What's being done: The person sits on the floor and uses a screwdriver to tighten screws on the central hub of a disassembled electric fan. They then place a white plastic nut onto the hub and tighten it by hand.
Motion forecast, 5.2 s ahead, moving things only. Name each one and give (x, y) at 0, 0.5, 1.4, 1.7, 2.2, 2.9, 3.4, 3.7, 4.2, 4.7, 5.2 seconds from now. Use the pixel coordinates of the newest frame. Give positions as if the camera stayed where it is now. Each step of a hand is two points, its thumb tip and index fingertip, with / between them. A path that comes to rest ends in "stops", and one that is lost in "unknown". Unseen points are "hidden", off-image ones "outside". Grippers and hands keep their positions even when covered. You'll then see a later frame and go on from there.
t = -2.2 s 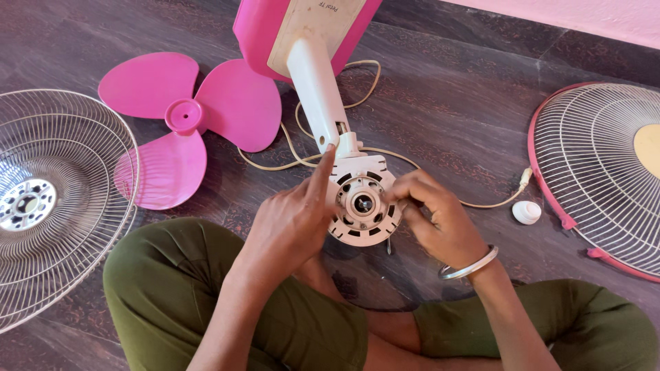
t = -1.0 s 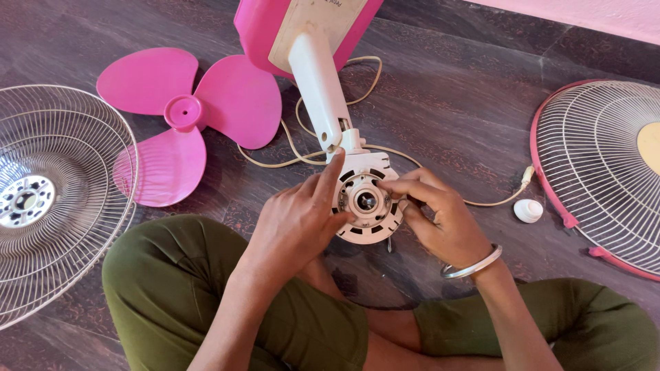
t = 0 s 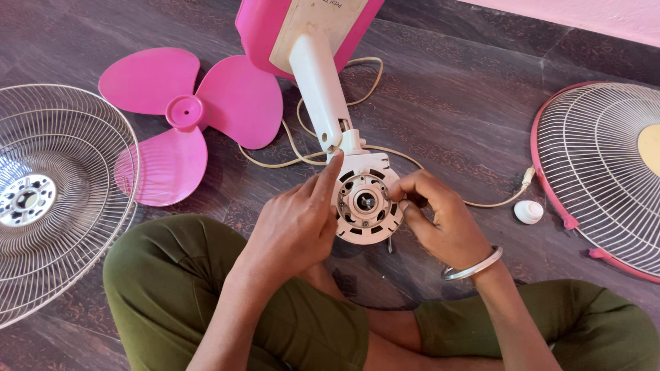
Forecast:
left hand: (334, 214)/(332, 149) (343, 218)/(329, 143) (342, 218)/(334, 149) (340, 215)/(334, 149) (349, 216)/(342, 167) (349, 214)/(357, 173) (347, 215)/(349, 177) (341, 209)/(352, 178) (360, 229)/(340, 173) (358, 226)/(336, 184) (357, 223)/(341, 180)
right hand: (404, 208)/(387, 190) (401, 209)/(383, 192) (405, 209)/(384, 180) (403, 208)/(382, 189) (387, 223)/(382, 174) (375, 221)/(387, 190) (378, 219)/(379, 185) (376, 218)/(385, 189) (381, 222)/(370, 170) stops

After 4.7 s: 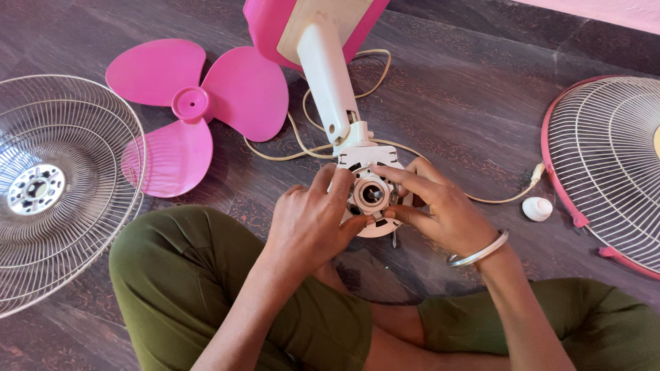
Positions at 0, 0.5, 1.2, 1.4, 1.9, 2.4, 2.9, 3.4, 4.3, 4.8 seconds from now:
left hand: (367, 222)/(345, 178) (365, 219)/(349, 175) (357, 213)/(353, 169) (357, 215)/(354, 170) (365, 216)/(355, 166) (362, 213)/(356, 164) (358, 219)/(344, 154) (366, 215)/(358, 164) (367, 219)/(345, 152) (358, 191)/(339, 145)
right hand: (388, 216)/(371, 168) (387, 216)/(375, 166) (381, 217)/(378, 167) (380, 217)/(380, 168) (383, 218)/(373, 168) (380, 218)/(376, 167) (383, 217)/(378, 168) (382, 200)/(384, 155) (391, 201)/(395, 156) (501, 162)/(513, 141)

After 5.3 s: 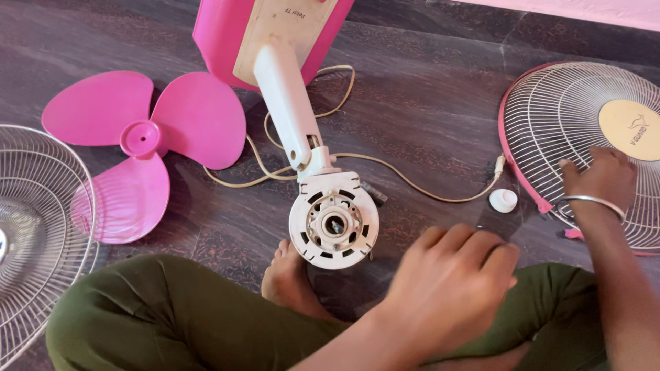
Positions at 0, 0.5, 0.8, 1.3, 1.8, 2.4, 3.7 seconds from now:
wire fan grille with yellow badge and pink rim: (596, 155) (602, 131) (599, 133) (606, 135) (616, 139) (597, 136) (540, 112)
left hand: (510, 292)/(500, 263) (512, 187)/(514, 176) (508, 187)/(511, 171) (504, 180)/(504, 171) (517, 168)/(533, 143) (516, 170)/(510, 145) (459, 162)/(438, 124)
right hand: (563, 166)/(590, 159) (537, 165)/(568, 152) (527, 167)/(554, 150) (521, 172)/(537, 149) (528, 171)/(534, 152) (532, 170)/(572, 156) (461, 165)/(497, 131)

